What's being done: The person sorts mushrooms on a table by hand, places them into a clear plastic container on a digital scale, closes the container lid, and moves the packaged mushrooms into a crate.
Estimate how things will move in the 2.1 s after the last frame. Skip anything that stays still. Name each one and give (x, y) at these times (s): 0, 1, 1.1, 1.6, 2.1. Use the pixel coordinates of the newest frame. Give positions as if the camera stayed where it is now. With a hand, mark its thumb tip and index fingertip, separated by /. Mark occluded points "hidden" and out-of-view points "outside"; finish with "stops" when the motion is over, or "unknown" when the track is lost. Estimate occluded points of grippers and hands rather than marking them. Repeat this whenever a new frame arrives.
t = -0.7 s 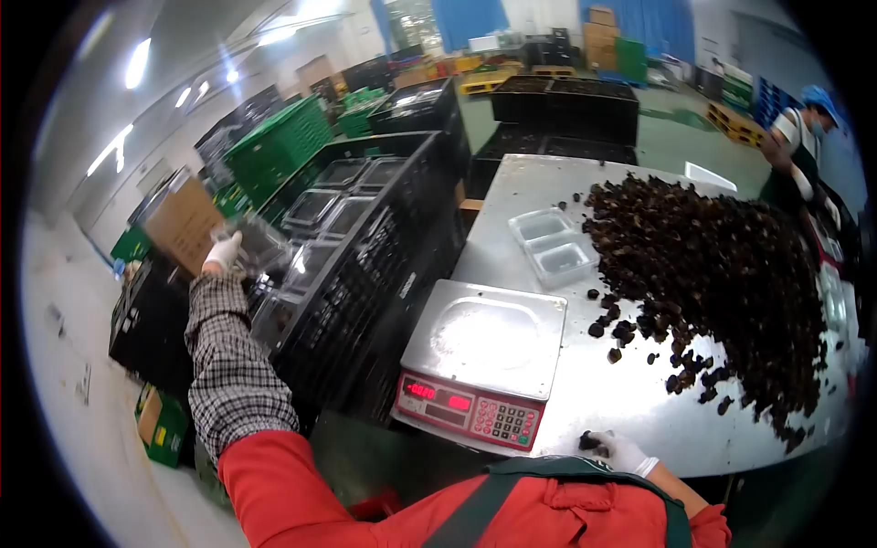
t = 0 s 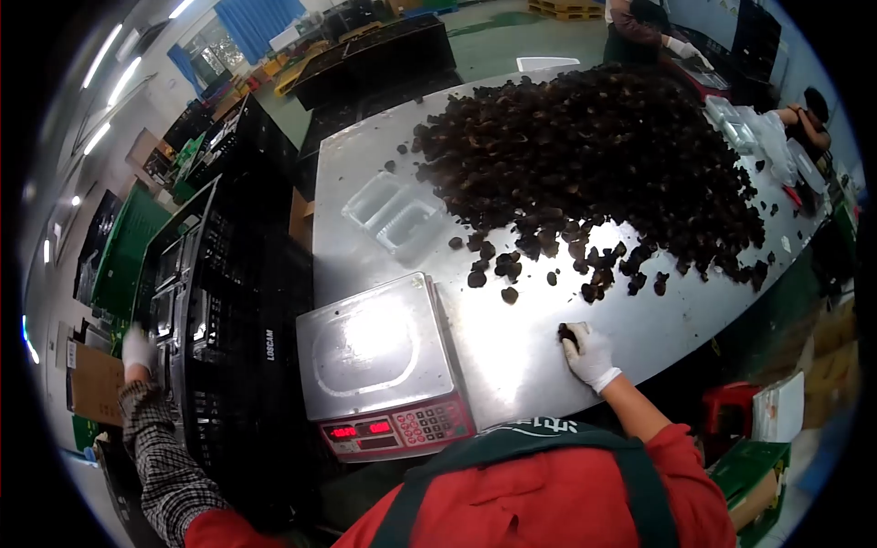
empty clear plastic container: (393, 216) (398, 205) (391, 198) (437, 338) (433, 331)
small handful of dark mushrooms: (566, 334) (561, 322) (559, 323) (567, 315) (597, 291)
left hand: (151, 332)/(138, 325) (404, 222)/(392, 215) (389, 232)/(376, 229) (496, 369)/(479, 342) (610, 338)/(588, 296)
right hand: (568, 341)/(568, 329) (569, 327)/(573, 322) (568, 328)/(572, 322) (589, 319)/(588, 307) (682, 231)/(697, 213)

